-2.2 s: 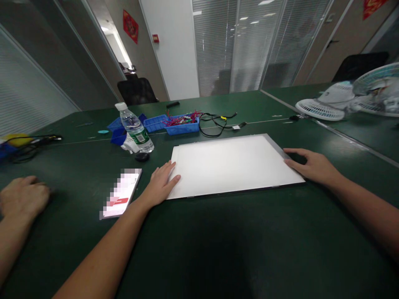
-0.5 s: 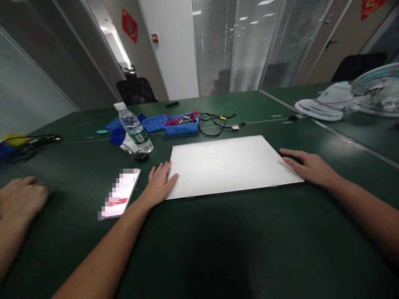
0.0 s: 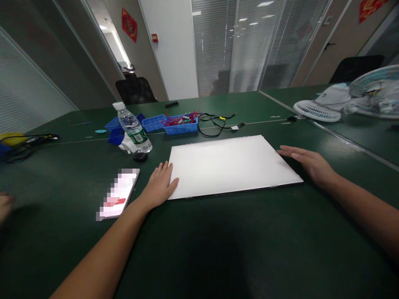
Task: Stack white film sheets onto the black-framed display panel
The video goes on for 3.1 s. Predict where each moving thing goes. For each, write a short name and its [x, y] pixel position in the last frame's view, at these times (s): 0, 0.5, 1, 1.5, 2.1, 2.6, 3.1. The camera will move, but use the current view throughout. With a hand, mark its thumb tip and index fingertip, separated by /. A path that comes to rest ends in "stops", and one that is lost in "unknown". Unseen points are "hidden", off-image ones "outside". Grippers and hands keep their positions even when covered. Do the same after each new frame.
black-framed display panel: [227, 164] [232, 161] [232, 163] [232, 165] [254, 205] [320, 220] [350, 203]
translucent white film sheet: [227, 163] [232, 160] [231, 162] [230, 163] [251, 203] [315, 217] [361, 190]
left hand: [178, 178]/[172, 165] [177, 178]/[172, 165] [176, 175]/[171, 163] [236, 215]/[241, 215] [216, 220]/[211, 207] [252, 205]/[256, 199] [318, 186]/[310, 181]
right hand: [290, 154]/[280, 149] [306, 147]/[296, 137] [292, 159]/[290, 141] [296, 160]/[296, 149] [336, 240]/[339, 236] unknown

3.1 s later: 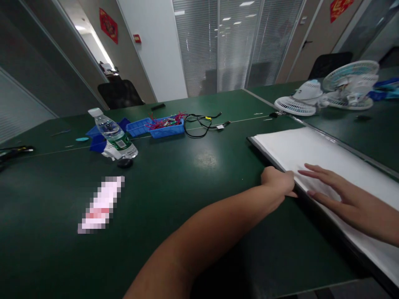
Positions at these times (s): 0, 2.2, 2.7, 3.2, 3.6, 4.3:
black-framed display panel: [321, 191] [223, 183] [228, 183] [216, 175] [211, 176] [210, 175]
translucent white film sheet: [330, 179] hidden hidden [335, 153] [254, 168] [206, 176]
left hand: [294, 178]/[288, 174] [205, 212]/[204, 211] [192, 218]/[197, 184] [194, 204]/[192, 182] [176, 190]/[176, 173] [162, 183]/[164, 173]

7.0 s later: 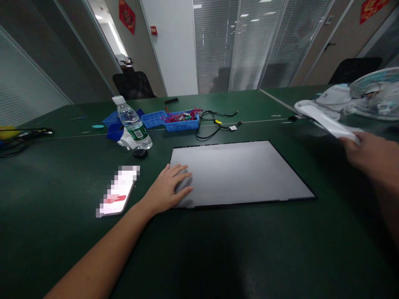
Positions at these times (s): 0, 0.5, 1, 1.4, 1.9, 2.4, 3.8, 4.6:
glossy white film sheet: [340, 129] [266, 174] [245, 174] [232, 174] [229, 173] stops
translucent white film sheet: hidden [370, 163] [370, 163] [370, 163] [370, 163] [370, 163] [341, 163] [247, 173]
left hand: [191, 188]/[192, 175] [178, 176]/[175, 164] [181, 177]/[175, 164] [180, 178]/[174, 163] [176, 175]/[173, 163] stops
right hand: [339, 138]/[352, 138] [249, 199]/[239, 183] [234, 201]/[222, 184] [264, 167]/[260, 156] [289, 163]/[286, 158] [289, 163]/[285, 158] [335, 161]/[337, 150] [273, 199]/[256, 186]

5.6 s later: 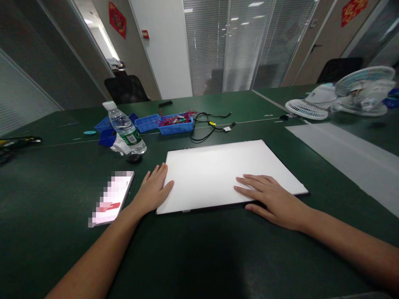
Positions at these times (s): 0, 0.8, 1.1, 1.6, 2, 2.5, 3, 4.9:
black-framed display panel: [224, 175] [224, 175] [224, 175] [224, 175] [224, 175] [224, 175] [224, 175] [245, 185]
translucent white film sheet: [352, 159] [361, 159] [350, 157] [250, 167] [233, 175] [229, 174] [230, 174] [250, 187]
left hand: [172, 181]/[167, 166] [175, 183]/[167, 166] [176, 182]/[166, 166] [175, 180]/[169, 167] [176, 181]/[169, 168] [175, 181]/[169, 166] [174, 179]/[168, 167] [223, 229]/[224, 231]
right hand: [248, 207]/[233, 190] [322, 160]/[327, 157] [320, 161]/[318, 154] [271, 187]/[255, 181] [263, 199]/[246, 192] [303, 186]/[289, 170] [305, 194]/[291, 178] [337, 196]/[322, 174]

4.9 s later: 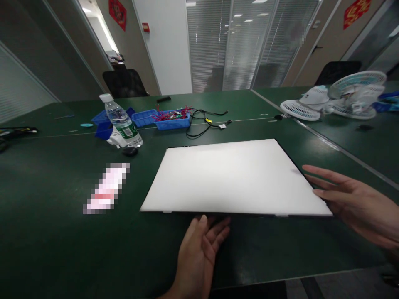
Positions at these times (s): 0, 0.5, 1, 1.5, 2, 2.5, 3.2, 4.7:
black-framed display panel: [229, 177] [288, 195] [351, 199] [335, 203] [254, 197] [208, 185] [215, 185] [213, 169]
translucent white film sheet: [229, 175] [287, 191] [364, 185] [377, 182] [368, 162] [329, 126] [232, 173] [214, 171]
left hand: [208, 215]/[210, 218] [239, 189]/[240, 184] [316, 175]/[307, 175] [310, 184]/[308, 179] [210, 189]/[212, 182] [226, 230]/[228, 226] [165, 225]/[147, 201] [160, 206]/[153, 195]

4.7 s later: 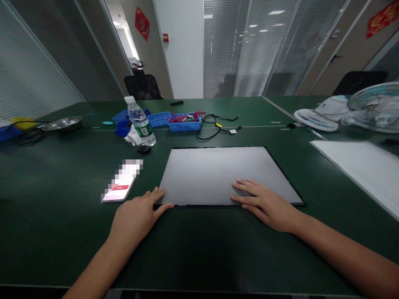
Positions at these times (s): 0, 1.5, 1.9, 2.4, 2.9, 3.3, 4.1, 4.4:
translucent white film sheet: [368, 169] [372, 169] [311, 156] [260, 170] [251, 171] [226, 171] stops
left hand: [170, 202]/[164, 192] [175, 168]/[171, 159] [176, 170]/[173, 160] stops
right hand: [246, 205]/[231, 199] [326, 155]/[333, 158] [286, 157]/[286, 151] [279, 164]/[274, 160] [288, 161]/[290, 158] [261, 167]/[265, 166] [321, 156]/[338, 153] [329, 160]/[339, 163]

